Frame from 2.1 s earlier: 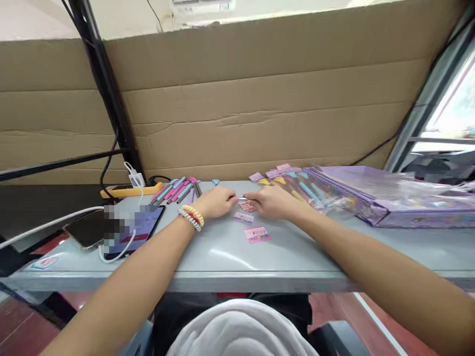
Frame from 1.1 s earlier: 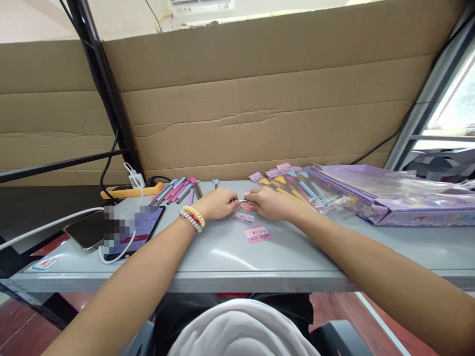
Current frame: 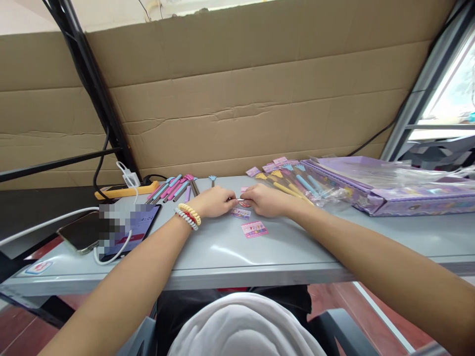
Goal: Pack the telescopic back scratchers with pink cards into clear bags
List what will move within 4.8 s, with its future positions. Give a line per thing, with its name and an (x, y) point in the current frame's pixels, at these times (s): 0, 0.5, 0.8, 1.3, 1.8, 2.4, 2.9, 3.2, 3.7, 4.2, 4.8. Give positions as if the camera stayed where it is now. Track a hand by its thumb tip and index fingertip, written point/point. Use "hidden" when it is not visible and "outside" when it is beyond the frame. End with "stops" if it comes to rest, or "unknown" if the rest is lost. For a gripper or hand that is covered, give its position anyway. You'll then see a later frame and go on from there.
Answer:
telescopic back scratcher with purple claw: (241, 200) (241, 199) (241, 200) (241, 202) (241, 201) (243, 202) (245, 203) (246, 201) (255, 194) (259, 195) (262, 195)
left hand: (237, 201)/(232, 208) (238, 202)/(232, 208) (237, 204)/(233, 208) (239, 207)/(230, 211) (237, 205)/(231, 211) (239, 208)/(232, 211) (241, 211)/(233, 212) (240, 206)/(231, 213) (236, 195)/(231, 204) stops

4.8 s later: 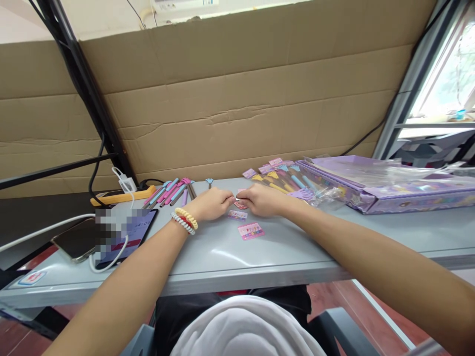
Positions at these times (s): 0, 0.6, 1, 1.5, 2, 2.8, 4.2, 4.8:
telescopic back scratcher with purple claw: (258, 197) (258, 197) (261, 197) (263, 197) (266, 197) (270, 195) (277, 159) (303, 178)
left hand: (234, 199)/(230, 209) (234, 200)/(229, 209) (235, 200)/(229, 210) (233, 199)/(229, 208) (233, 198)/(229, 207) (232, 196)/(228, 205) (225, 184)/(226, 190) (225, 185)/(220, 191)
right hand: (242, 202)/(246, 207) (242, 203)/(243, 209) (242, 203)/(247, 210) (240, 202)/(245, 208) (238, 199)/(245, 209) (239, 198)/(243, 205) (257, 160)/(251, 182) (245, 179)/(248, 195)

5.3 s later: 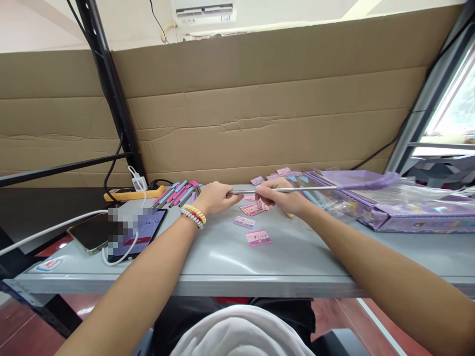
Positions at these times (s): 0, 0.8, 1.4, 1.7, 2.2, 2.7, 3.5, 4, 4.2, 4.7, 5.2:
telescopic back scratcher with purple claw: (301, 189) (309, 166) (303, 170) (299, 173) (290, 174) (248, 188) (247, 188) (256, 183) (262, 187) (262, 191) (262, 192)
left hand: (241, 194)/(227, 202) (202, 173)/(196, 192) (188, 176)/(190, 187) (186, 177)/(186, 186) (195, 173)/(191, 185) (230, 178)/(217, 198) (227, 192)/(225, 194) (236, 192)/(231, 199) (244, 194)/(238, 203) (196, 198)/(193, 195) (201, 194)/(197, 194)
right hand: (257, 187)/(261, 202) (442, 133)/(428, 156) (445, 146)/(417, 155) (445, 149)/(425, 155) (398, 150)/(389, 154) (260, 182)/(268, 185) (260, 190)/(268, 191) (255, 198)/(252, 174) (252, 198)/(251, 192) (254, 197)/(259, 196) (254, 200)/(260, 197)

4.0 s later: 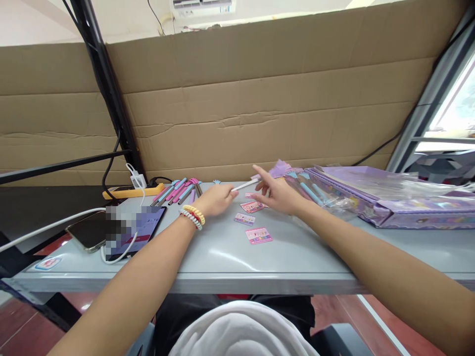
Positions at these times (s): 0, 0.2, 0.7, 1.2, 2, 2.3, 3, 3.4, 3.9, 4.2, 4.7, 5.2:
telescopic back scratcher with purple claw: (256, 180) (262, 183) (262, 188) (263, 189) (263, 184) (263, 184) (263, 185) (260, 190) (259, 192) (259, 190) (256, 183) (252, 191)
left hand: (236, 189)/(231, 196) (244, 192)/(238, 200) (196, 196)/(192, 193) (200, 191)/(197, 191) (238, 197)/(226, 207) (239, 198)/(229, 206) (238, 196)/(237, 198) (236, 196)/(232, 197) (237, 197)/(231, 201) (237, 195)/(229, 199) (230, 190)/(217, 200) (229, 191)/(213, 202)
right hand: (255, 195)/(252, 171) (252, 195)/(251, 189) (254, 194)/(259, 193) (254, 197)/(260, 194) (255, 188)/(261, 187) (255, 187)/(261, 187) (255, 188)/(261, 189) (252, 190)/(261, 196) (251, 192)/(257, 196) (250, 190)/(257, 195) (261, 185)/(268, 182) (257, 193)/(264, 194)

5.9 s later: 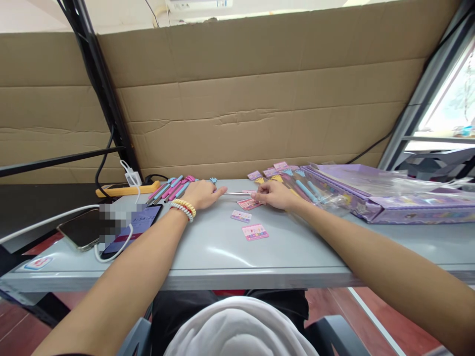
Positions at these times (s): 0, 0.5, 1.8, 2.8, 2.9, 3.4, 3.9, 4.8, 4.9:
purple handle grip: (218, 192) (219, 189) (230, 192) (236, 192) (238, 193) (239, 192) (239, 193) (236, 196) (236, 197)
left hand: (227, 188)/(211, 201) (225, 184)/(213, 199) (237, 185)/(220, 198) (234, 186)/(220, 199) (235, 188)/(220, 201) (236, 189)/(220, 201) (237, 189)/(222, 201) (240, 196)/(222, 206) (240, 195)/(223, 206)
right hand: (251, 195)/(262, 201) (257, 187)/(264, 190) (248, 194)/(253, 201) (250, 193)/(260, 200) stops

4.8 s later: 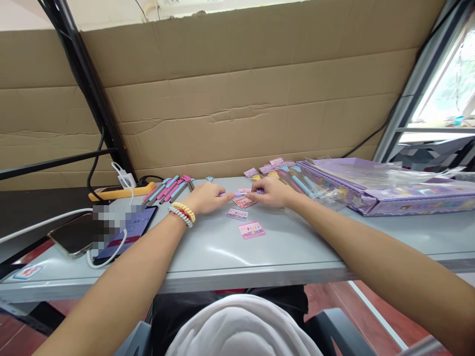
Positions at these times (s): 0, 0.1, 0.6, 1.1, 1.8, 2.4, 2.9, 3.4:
telescopic back scratcher with purple claw: (248, 194) (247, 194) (246, 194) (247, 191) (246, 191) (243, 171) (240, 180) (237, 184)
purple handle grip: (232, 195) (231, 195) (229, 194) (228, 192) (228, 193) (227, 181) (223, 187) (221, 189)
left hand: (236, 194)/(218, 206) (236, 193)/(219, 205) (235, 198)/(219, 200) (234, 195)/(218, 200) (231, 197)/(221, 201) (226, 185)/(218, 193) (228, 189)/(219, 197) (227, 190)/(219, 197)
right hand: (246, 195)/(256, 200) (246, 195)/(257, 200) (244, 196)/(259, 202) (248, 194)/(264, 197) (249, 191)/(265, 194) (257, 173)/(261, 160) (257, 179)/(258, 179) (254, 187)/(264, 189)

